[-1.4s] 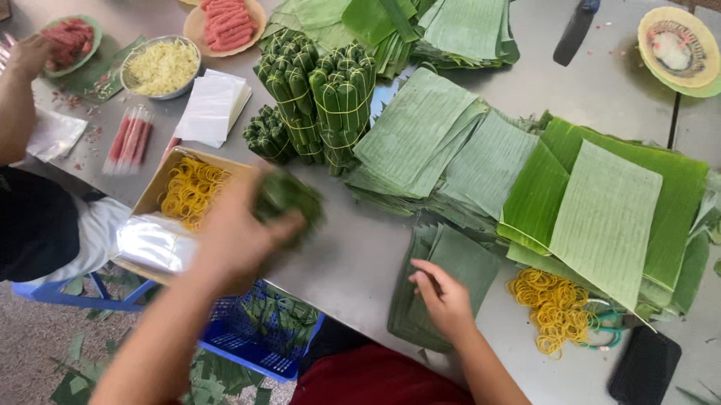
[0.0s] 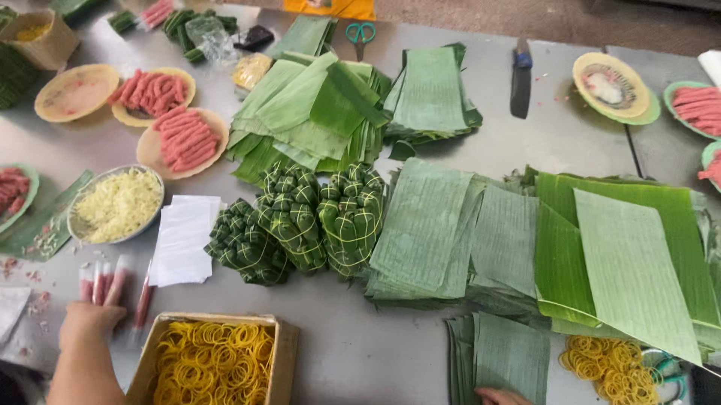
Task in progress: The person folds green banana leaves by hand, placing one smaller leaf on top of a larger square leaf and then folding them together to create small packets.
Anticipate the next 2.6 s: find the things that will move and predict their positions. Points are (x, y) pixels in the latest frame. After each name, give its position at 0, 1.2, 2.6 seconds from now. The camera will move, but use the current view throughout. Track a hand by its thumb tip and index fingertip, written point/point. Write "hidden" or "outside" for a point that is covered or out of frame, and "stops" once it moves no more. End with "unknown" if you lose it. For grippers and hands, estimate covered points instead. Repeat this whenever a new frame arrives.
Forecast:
bunch of plastic-wrapped pink meat sticks: (103, 283) (413, 327) (441, 364)
pale green banana leaf piece: (635, 270) (608, 242) (519, 330)
left hand: (139, 301)/(122, 279) (422, 347)/(391, 304) (484, 319)/(494, 322)
right hand: (470, 386)/(463, 374) (596, 298)/(594, 276) outside

